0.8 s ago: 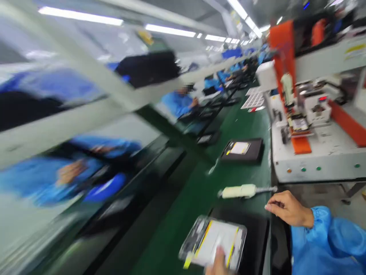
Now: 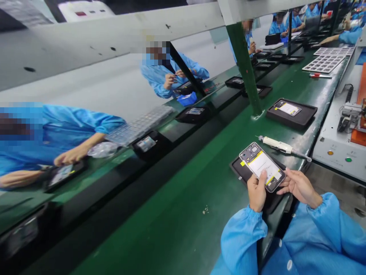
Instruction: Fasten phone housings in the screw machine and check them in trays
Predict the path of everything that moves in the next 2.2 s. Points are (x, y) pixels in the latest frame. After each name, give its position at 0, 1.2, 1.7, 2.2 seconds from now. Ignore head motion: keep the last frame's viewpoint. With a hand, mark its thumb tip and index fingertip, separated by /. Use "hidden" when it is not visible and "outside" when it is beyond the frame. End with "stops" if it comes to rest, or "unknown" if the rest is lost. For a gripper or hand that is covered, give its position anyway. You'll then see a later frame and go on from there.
phone housing with white battery and yellow tab: (262, 166) (248, 170) (250, 171) (253, 172)
left hand: (266, 170)/(268, 166) (253, 174)/(253, 174) unknown

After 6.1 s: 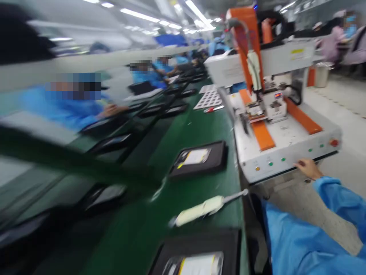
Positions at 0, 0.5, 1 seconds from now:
right hand: (298, 157)/(301, 158) (228, 237)/(231, 228) (227, 237)/(230, 229)

